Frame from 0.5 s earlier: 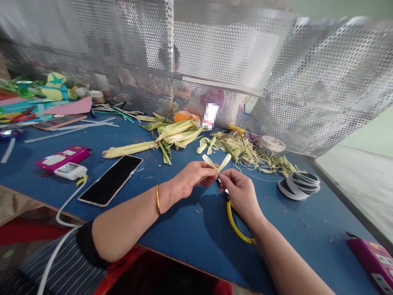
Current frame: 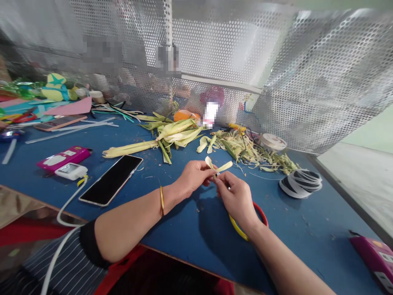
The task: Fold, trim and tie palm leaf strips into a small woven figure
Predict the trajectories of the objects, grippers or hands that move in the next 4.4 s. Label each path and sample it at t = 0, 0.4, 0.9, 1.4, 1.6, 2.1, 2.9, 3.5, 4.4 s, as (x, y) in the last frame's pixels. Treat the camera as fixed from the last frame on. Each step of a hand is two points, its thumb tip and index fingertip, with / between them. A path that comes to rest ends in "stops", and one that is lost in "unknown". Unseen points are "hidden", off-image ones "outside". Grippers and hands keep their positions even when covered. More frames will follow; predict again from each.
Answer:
pale green woven leaf figure: (217, 170) (221, 186) (223, 193) (220, 178) (222, 179) (215, 168) (214, 170) (214, 169) (223, 197)
left hand: (219, 171)/(217, 173) (233, 186)/(222, 192) (232, 195)/(218, 202) (228, 170)/(220, 185) (231, 182)/(223, 189) (221, 164)/(219, 172) (217, 167)/(218, 171) (221, 168)/(220, 173) (230, 191)/(221, 204)
right hand: (215, 178)/(218, 190) (221, 174)/(220, 177) (222, 173)/(224, 179) (227, 168)/(226, 174) (224, 170)/(225, 177) (216, 175)/(213, 175) (220, 175)/(217, 180) (223, 172)/(221, 176) (218, 178)/(218, 182)

